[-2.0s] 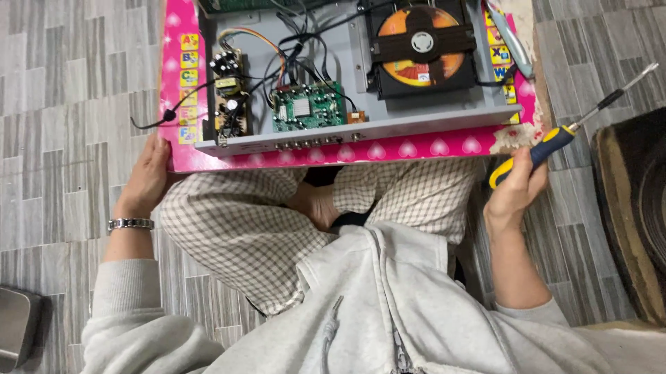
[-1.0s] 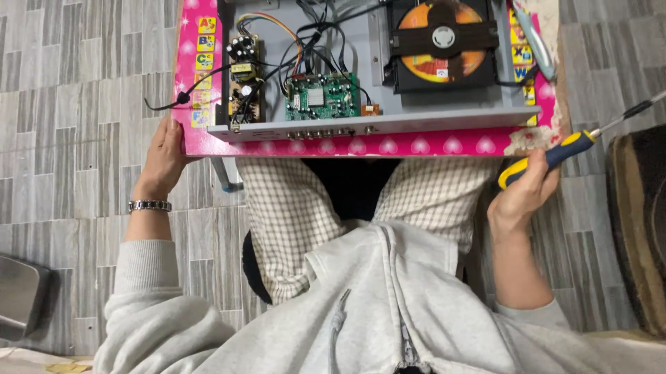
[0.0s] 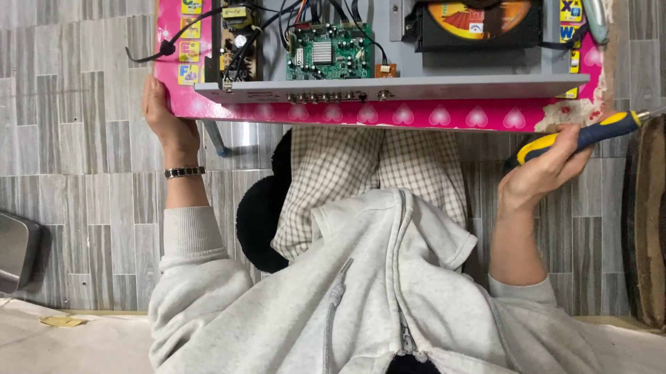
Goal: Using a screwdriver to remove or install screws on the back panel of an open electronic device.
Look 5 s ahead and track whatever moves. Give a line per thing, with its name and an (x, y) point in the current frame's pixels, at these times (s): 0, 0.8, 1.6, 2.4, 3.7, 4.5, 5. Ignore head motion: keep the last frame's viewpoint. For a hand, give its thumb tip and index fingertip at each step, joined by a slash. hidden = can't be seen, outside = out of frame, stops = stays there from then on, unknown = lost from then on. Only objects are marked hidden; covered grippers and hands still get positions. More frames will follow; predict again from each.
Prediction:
blue and yellow screwdriver: (612, 127) (616, 140) (408, 187) (401, 178) (396, 178) stops
left hand: (158, 83)/(170, 81) (156, 89)/(166, 72) (396, 154)/(407, 143) (392, 142)/(402, 135) (395, 144)/(394, 138) (396, 143)/(392, 138) (393, 137)/(401, 131)
right hand: (576, 133)/(573, 120) (588, 142)/(619, 122) (425, 208)/(404, 220) (415, 203)/(394, 199) (398, 222)/(402, 218) (408, 206)/(397, 213) (413, 211)/(396, 202)

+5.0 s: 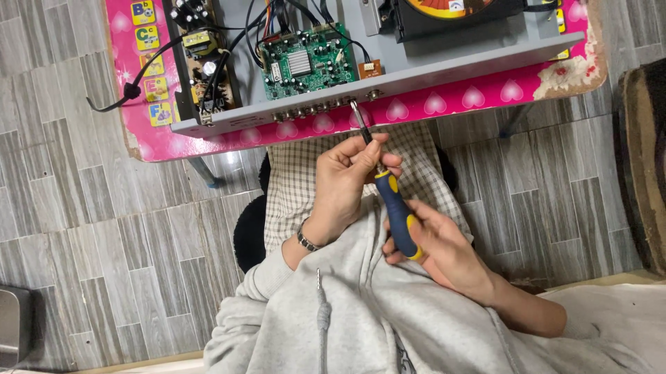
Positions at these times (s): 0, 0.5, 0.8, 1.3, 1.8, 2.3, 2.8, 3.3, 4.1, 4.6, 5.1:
blue and yellow screwdriver: (386, 183) (385, 182) (383, 185) (394, 176) (393, 171) (392, 176) (387, 177) stops
left hand: (376, 142)/(384, 134) (377, 139)/(380, 135) (369, 137)/(376, 137) (338, 107)/(328, 62) (343, 99)/(340, 84) (340, 92)/(348, 82) (341, 91)/(347, 87) (342, 88)/(347, 82) (342, 96)/(369, 72) (339, 95)/(352, 93) (340, 93)/(355, 88)
right hand: (411, 218)/(392, 209) (399, 241)/(398, 216) (411, 225)/(389, 216) (390, 227)/(414, 183) (407, 194)/(407, 187) (397, 202)/(392, 198) (406, 176)/(390, 184) (403, 174)/(375, 189) (386, 179)/(370, 172) (389, 175)/(372, 173) (384, 166)/(371, 166)

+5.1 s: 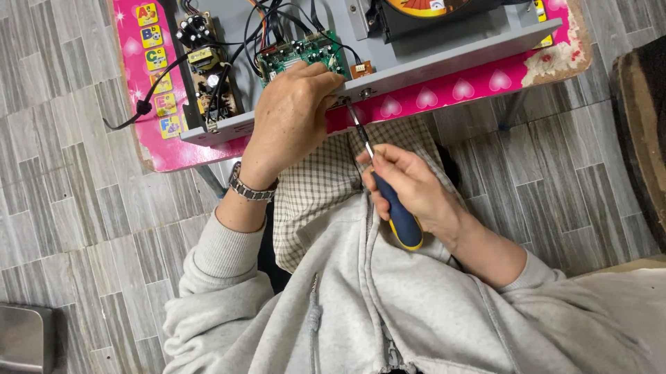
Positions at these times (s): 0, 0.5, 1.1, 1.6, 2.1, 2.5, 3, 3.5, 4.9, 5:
blue and yellow screwdriver: (379, 176) (375, 175) (374, 179) (373, 178) (384, 173) (383, 172) (387, 169) (452, 186) (410, 179) (383, 189)
left hand: (326, 95)/(339, 89) (324, 96)/(339, 89) (328, 96)/(340, 91) (326, 95)/(338, 89) (326, 97)/(340, 90) (326, 96)/(339, 91) (326, 97)/(339, 95) (297, 144)/(294, 142) (358, 215)/(376, 200) (373, 199)/(387, 171)
right hand: (373, 161)/(361, 162) (370, 157)/(353, 161) (361, 146)/(355, 159) (377, 144)/(355, 146) (382, 239)/(402, 189) (393, 214)/(389, 190) (395, 205)/(399, 199) (419, 217)/(431, 207) (423, 203)/(407, 185) (400, 213)/(385, 195)

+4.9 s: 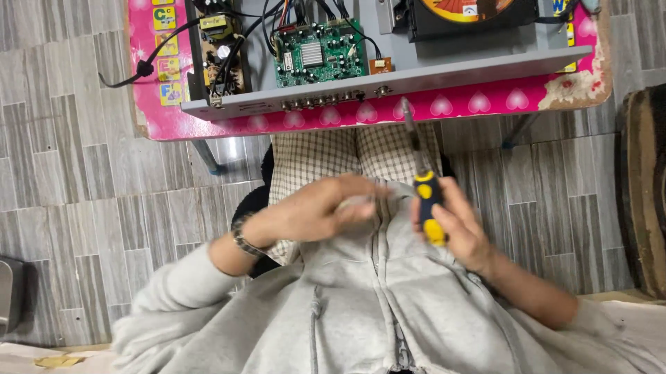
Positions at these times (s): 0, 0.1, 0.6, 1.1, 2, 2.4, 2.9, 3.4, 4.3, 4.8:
blue and yellow screwdriver: (425, 179) (399, 186) (389, 174) (389, 170) (388, 170) (390, 168) (387, 168) (387, 170) stops
left hand: (372, 209)/(391, 196) (392, 195)/(408, 167) (389, 151)/(404, 155) (387, 148)/(405, 152) (385, 150)/(403, 148) (350, 107)/(359, 65) (356, 78)/(378, 67) (354, 79)/(372, 73) stops
right hand: (436, 205)/(420, 185) (411, 212)/(396, 191) (402, 202)/(386, 186) (401, 199)/(384, 186) (399, 200)/(384, 180) (396, 197)/(396, 180) (399, 191)/(386, 191) (393, 186)/(375, 193) (400, 183)/(373, 182) (400, 177)/(376, 193)

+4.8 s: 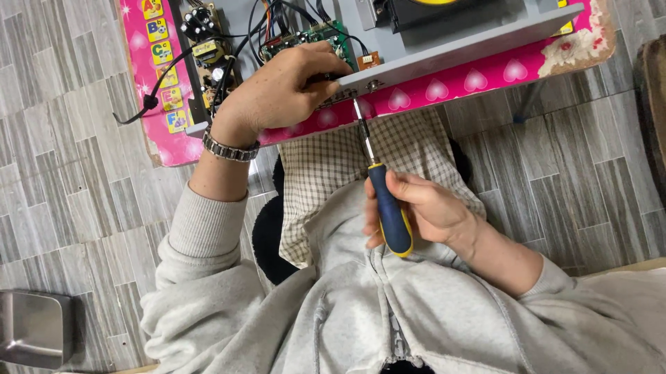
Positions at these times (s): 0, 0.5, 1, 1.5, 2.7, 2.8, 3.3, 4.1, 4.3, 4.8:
blue and yellow screwdriver: (378, 175) (399, 168) (378, 173) (382, 174) (387, 180) (387, 181) (381, 174) (378, 176) stops
left hand: (330, 88)/(346, 81) (331, 89)/(347, 79) (331, 90)/(347, 82) (331, 91)/(346, 82) (378, 146)/(358, 134) (378, 148)/(360, 131) (372, 138)/(359, 121) (365, 135)/(360, 119) (373, 138)/(363, 117) (365, 131)/(371, 115)
right hand: (391, 175)/(371, 193) (413, 172)/(379, 175) (384, 191)/(377, 176) (394, 201)/(369, 184) (417, 196)/(392, 172) (416, 210)/(394, 174) (403, 207)/(388, 167) (404, 225)/(371, 211) (390, 231)/(373, 216) (413, 253)/(367, 225)

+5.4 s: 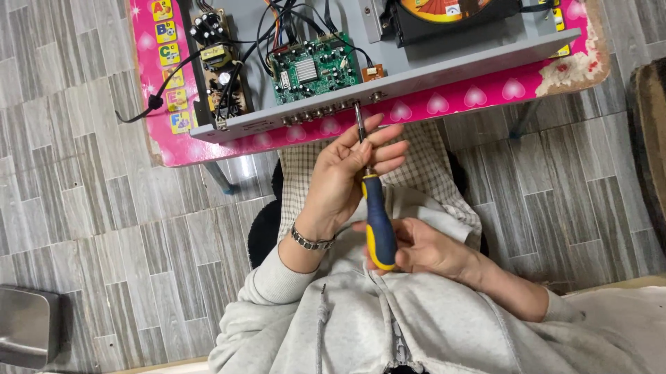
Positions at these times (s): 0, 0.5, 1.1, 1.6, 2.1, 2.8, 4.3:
left hand: (367, 142)/(375, 116) (378, 153)/(370, 145) (362, 140)/(380, 135) (367, 146)/(380, 127) (377, 159)/(364, 147) (390, 181)/(369, 147) (392, 214)/(381, 147)
right hand: (396, 258)/(369, 240) (389, 258)/(372, 226) (408, 255)/(370, 225) (396, 247)/(365, 224) (395, 254)/(369, 225) (400, 267)/(376, 209) (416, 267)/(380, 213)

